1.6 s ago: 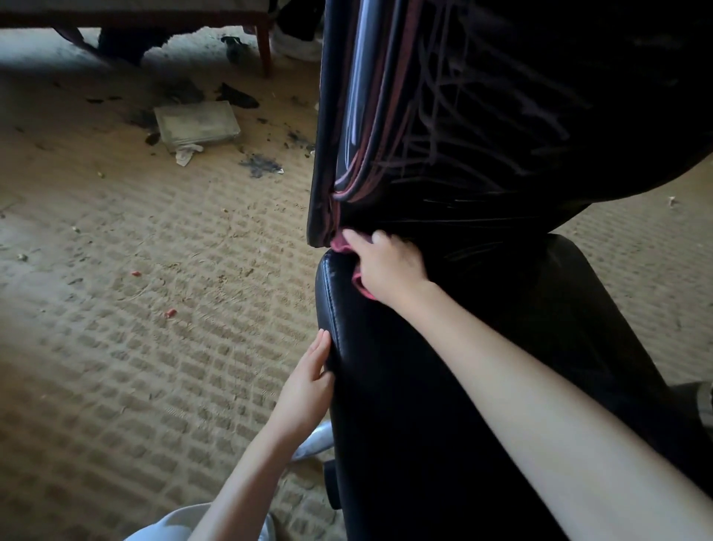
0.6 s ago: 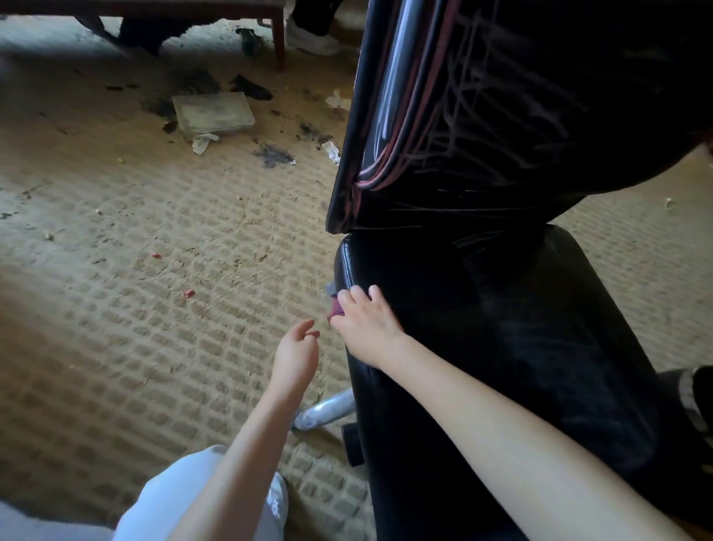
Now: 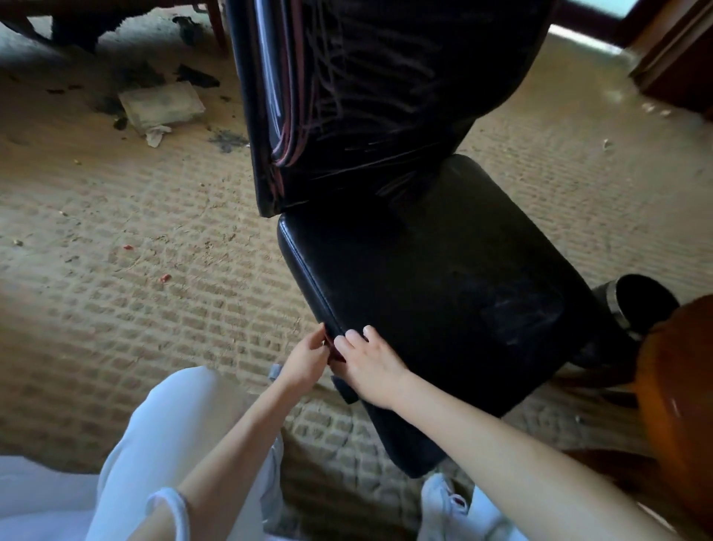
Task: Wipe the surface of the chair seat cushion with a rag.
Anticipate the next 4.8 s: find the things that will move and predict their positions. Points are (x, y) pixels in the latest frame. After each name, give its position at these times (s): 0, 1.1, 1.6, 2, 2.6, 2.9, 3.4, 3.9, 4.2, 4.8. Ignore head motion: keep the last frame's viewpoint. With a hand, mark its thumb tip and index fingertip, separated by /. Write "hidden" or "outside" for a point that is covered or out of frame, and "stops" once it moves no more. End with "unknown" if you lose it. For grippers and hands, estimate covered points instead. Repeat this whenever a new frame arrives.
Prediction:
dark red rag: (333, 349) (308, 250) (361, 317) (405, 368) (382, 317) (383, 354) (387, 364) (379, 354) (388, 360) (535, 383)
black leather swivel chair: (401, 229) (391, 217) (385, 223) (380, 230) (393, 229) (399, 227) (401, 232) (411, 228) (430, 225) (449, 227)
left hand: (323, 353)/(340, 333) (276, 311)/(279, 303) (317, 344)/(323, 340) (341, 352)/(354, 354) (322, 332)/(336, 331) (322, 319)/(334, 298) (371, 378)/(369, 376) (350, 365)/(351, 372) (351, 357)/(340, 314) (386, 379)/(385, 330)
right hand: (344, 378)/(341, 376) (284, 278)/(280, 277) (342, 362)/(342, 357) (413, 435)/(410, 426) (359, 356)/(357, 357) (356, 402)/(347, 395) (409, 373)/(405, 369) (381, 385)/(381, 342) (390, 376)/(390, 370) (527, 386)/(529, 384)

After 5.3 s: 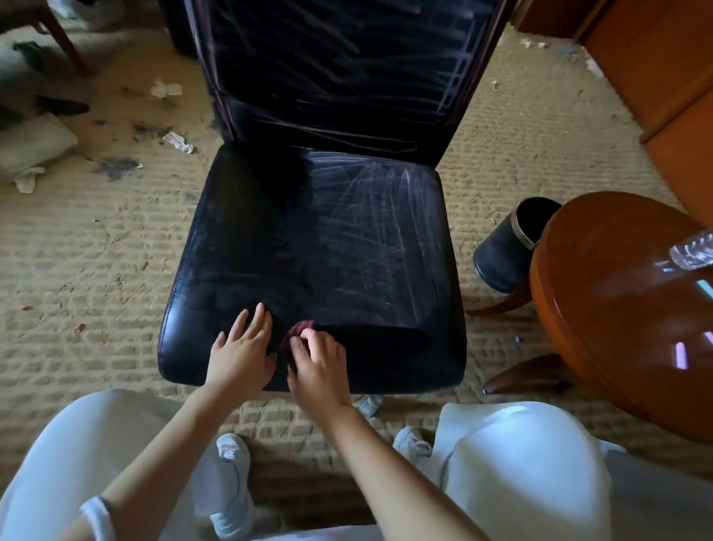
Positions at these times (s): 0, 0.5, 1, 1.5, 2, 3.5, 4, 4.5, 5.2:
dark red rag: (296, 337) (409, 336) (317, 323) (388, 313) (330, 324) (323, 296) (444, 280) (340, 289) (305, 285)
black leather swivel chair: (326, 195) (325, 192) (332, 182) (322, 185) (323, 178) (320, 180) (319, 178) stops
left hand: (277, 347)/(267, 304) (268, 337)/(244, 283) (269, 338)/(244, 284) (302, 340)/(264, 296) (289, 337)/(254, 288) (299, 321)/(268, 270) (301, 320)/(269, 270) (300, 313)/(269, 269) (299, 311)/(275, 257)
right hand: (294, 366)/(292, 347) (425, 325)/(430, 331) (318, 344)/(315, 328) (387, 326)/(388, 321) (332, 353)/(329, 326) (324, 318)/(327, 309) (442, 281)/(451, 280) (351, 310)/(333, 296) (307, 316)/(301, 286)

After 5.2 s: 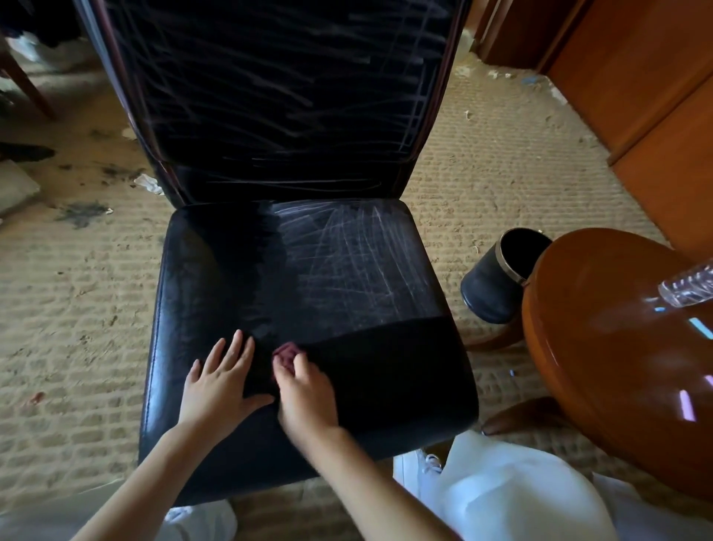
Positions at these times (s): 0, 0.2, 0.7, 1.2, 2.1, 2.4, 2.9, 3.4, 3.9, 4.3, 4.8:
dark red rag: (285, 355) (368, 324) (431, 323) (462, 284) (438, 296) (375, 356) (442, 281) (330, 387) (392, 293) (333, 364) (353, 306)
left hand: (279, 387)/(251, 327) (279, 382)/(249, 325) (285, 371)/(245, 319) stops
right hand: (289, 391)/(281, 357) (380, 339)/(369, 320) (435, 357)/(425, 330) (469, 289)/(462, 275) (445, 289)/(437, 274) (390, 385)/(371, 361) (444, 291)/(437, 273) (357, 404)/(323, 381) (399, 310)/(389, 288) (350, 385)/(325, 374) (363, 324)/(357, 311)

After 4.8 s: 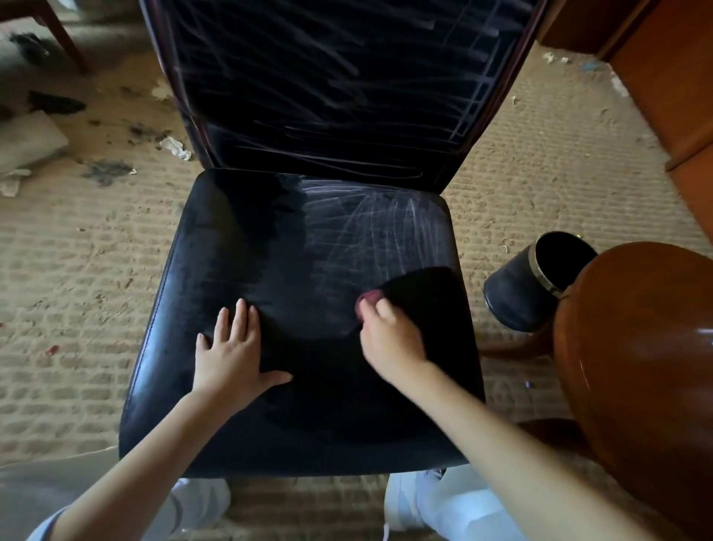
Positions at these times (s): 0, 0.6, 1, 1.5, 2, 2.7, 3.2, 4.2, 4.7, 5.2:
dark red rag: (369, 301) (444, 300) (291, 339) (450, 248) (326, 344) (292, 305) (334, 310) (359, 304) (358, 310) (408, 271)
left hand: (294, 368)/(251, 300) (293, 368)/(250, 300) (291, 368)/(250, 301) (294, 370)/(250, 301) (284, 365)/(251, 300) (291, 409)/(249, 343) (332, 309)/(320, 287) (363, 243)/(402, 262) (304, 285)/(306, 287) (280, 280)/(272, 251)
right hand: (378, 322)/(373, 307) (458, 271)/(456, 260) (297, 375)/(288, 347) (453, 253)/(451, 244) (270, 365)/(264, 367) (286, 316)/(282, 308) (341, 280)/(327, 284) (382, 241)/(376, 235) (367, 287)/(364, 271) (400, 273)/(412, 263)

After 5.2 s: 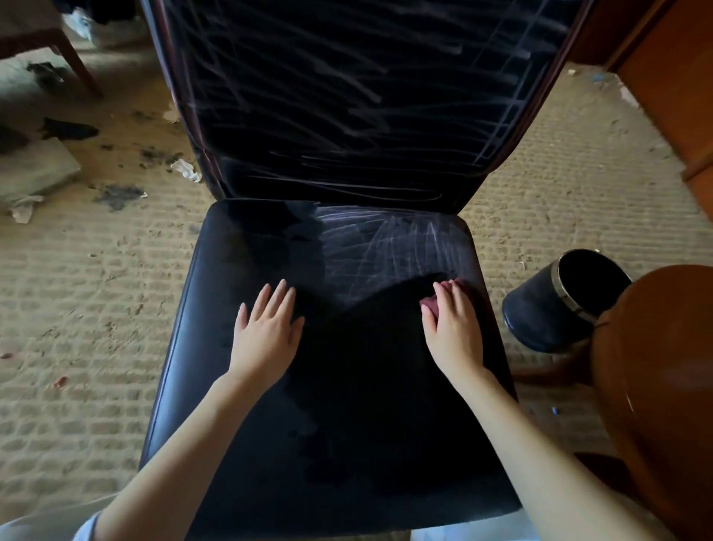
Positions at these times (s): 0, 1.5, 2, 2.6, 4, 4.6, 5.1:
dark red rag: (435, 302) (411, 286) (330, 285) (301, 267) (374, 257) (408, 259) (271, 236)
left hand: (301, 317)/(291, 284) (288, 306)/(281, 281) (273, 298)/(265, 271) (283, 304)/(269, 269) (281, 299)/(265, 273) stops
right hand: (427, 305)/(438, 293) (403, 307)/(412, 280) (339, 313)/(334, 293) (282, 280)/(284, 254) (368, 284)/(365, 254) (409, 272)/(409, 241) (279, 248)/(268, 217)

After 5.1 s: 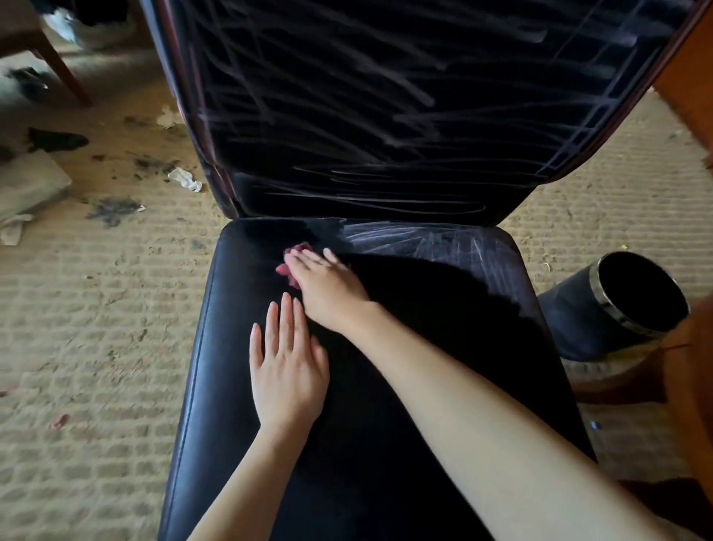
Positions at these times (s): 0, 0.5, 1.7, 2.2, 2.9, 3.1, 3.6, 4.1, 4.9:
dark red rag: (294, 263) (376, 245) (300, 236) (370, 227) (304, 219) (267, 212) (292, 223) (396, 225) (414, 229)
left hand: (309, 340)/(292, 308) (301, 312)/(285, 284) (297, 322)/(273, 292) stops
right hand: (304, 278)/(289, 241) (386, 262)/(376, 234) (290, 252)/(280, 217) (374, 245)/(374, 234) (322, 217)/(315, 197) (267, 207)/(276, 205) (264, 233)/(272, 209) (396, 231)/(403, 218) (405, 237)/(411, 224)

